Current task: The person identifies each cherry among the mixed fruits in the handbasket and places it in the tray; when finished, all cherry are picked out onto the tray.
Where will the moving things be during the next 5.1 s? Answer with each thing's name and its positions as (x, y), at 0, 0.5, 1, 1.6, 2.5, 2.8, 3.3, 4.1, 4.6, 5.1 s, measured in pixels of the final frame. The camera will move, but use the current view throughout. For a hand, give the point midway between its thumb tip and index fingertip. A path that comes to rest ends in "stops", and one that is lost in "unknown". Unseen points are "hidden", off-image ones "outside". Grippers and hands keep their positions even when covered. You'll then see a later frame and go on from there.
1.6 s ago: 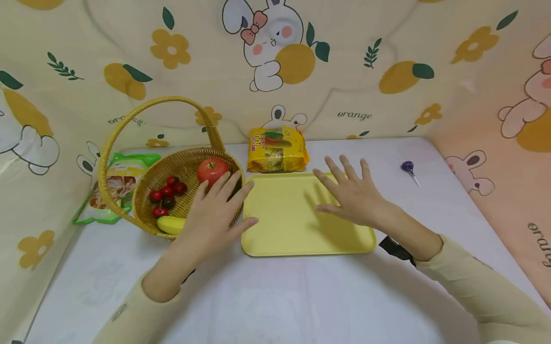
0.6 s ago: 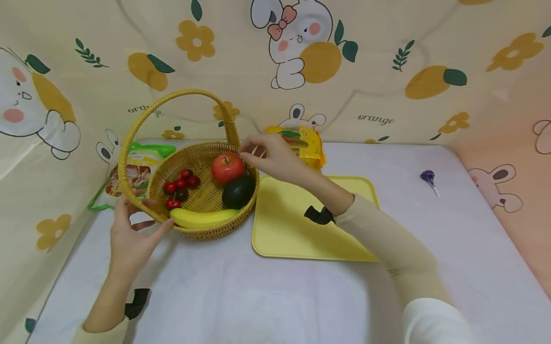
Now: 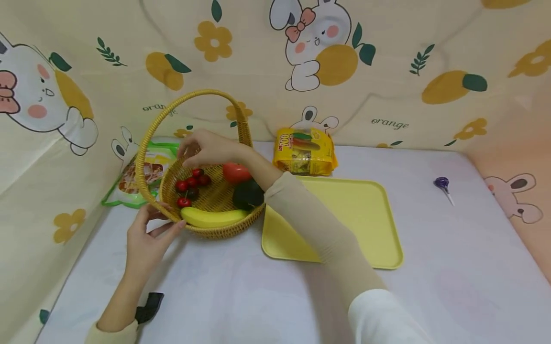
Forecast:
red cherry: (182, 186) (182, 186) (180, 188) (175, 179) (286, 177) (281, 182) stops
right hand: (186, 162) (179, 179) (182, 186) (178, 179) (286, 179) (284, 183) (284, 186) (231, 169) (178, 183) (182, 200)

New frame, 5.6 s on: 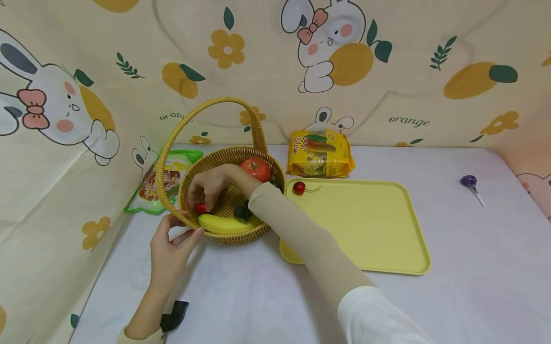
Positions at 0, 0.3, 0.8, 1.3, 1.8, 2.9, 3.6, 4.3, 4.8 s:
red cherry: (201, 207) (193, 198) (267, 162) (332, 181) (335, 188) stops
dark red cherry: (213, 198) (213, 198) (213, 198) (213, 198) (213, 198) (213, 198) (218, 205) (221, 210) (212, 204)
right hand: (206, 209) (199, 200) (267, 166) (334, 184) (338, 190) (222, 174) (207, 191) (224, 211) (215, 205)

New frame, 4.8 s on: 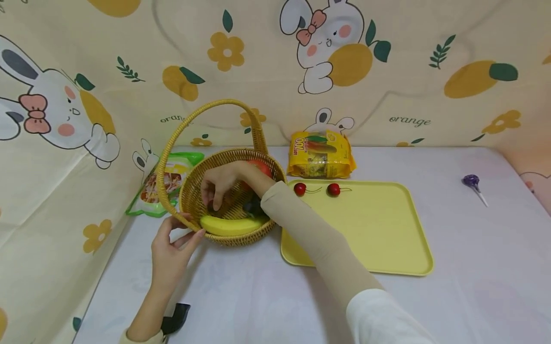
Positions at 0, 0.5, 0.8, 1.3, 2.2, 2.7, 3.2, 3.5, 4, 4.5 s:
dark red cherry: (213, 205) (278, 148) (353, 169) (365, 182) (367, 188) stops
right hand: (216, 207) (281, 152) (354, 171) (366, 185) (371, 190) (327, 167) (205, 174) (203, 181) (211, 199) (204, 194)

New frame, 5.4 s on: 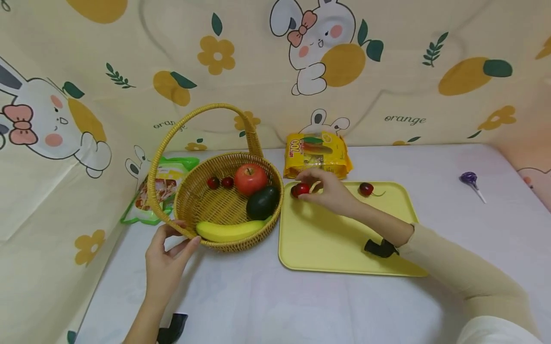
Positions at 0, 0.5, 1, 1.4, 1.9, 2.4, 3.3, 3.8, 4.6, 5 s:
red cherry: (303, 189) (301, 224) stops
red cherry: (214, 183) (214, 183) (214, 183) (214, 183) (214, 183) (214, 183) (209, 196) (202, 192) (298, 193) (338, 211)
right hand: (302, 191) (302, 227) (299, 232) (301, 225) (211, 166) (200, 178) (213, 196) (207, 193) (299, 197) (340, 215)

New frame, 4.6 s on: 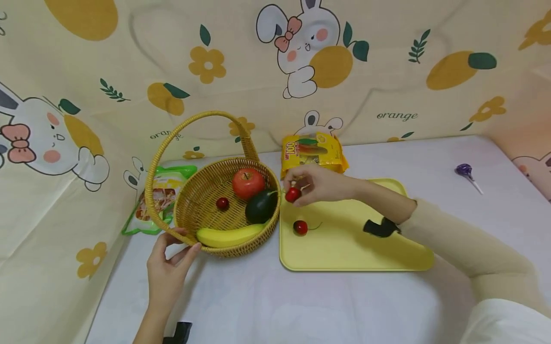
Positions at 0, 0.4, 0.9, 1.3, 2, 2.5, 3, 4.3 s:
red cherry: (293, 194) (334, 210) (344, 223) stops
red cherry: (222, 204) (222, 204) (222, 204) (222, 204) (222, 204) (222, 204) (222, 204) (219, 214)
right hand: (294, 198) (336, 214) (349, 224) (346, 225) (343, 222) (308, 192) (202, 183) (218, 214)

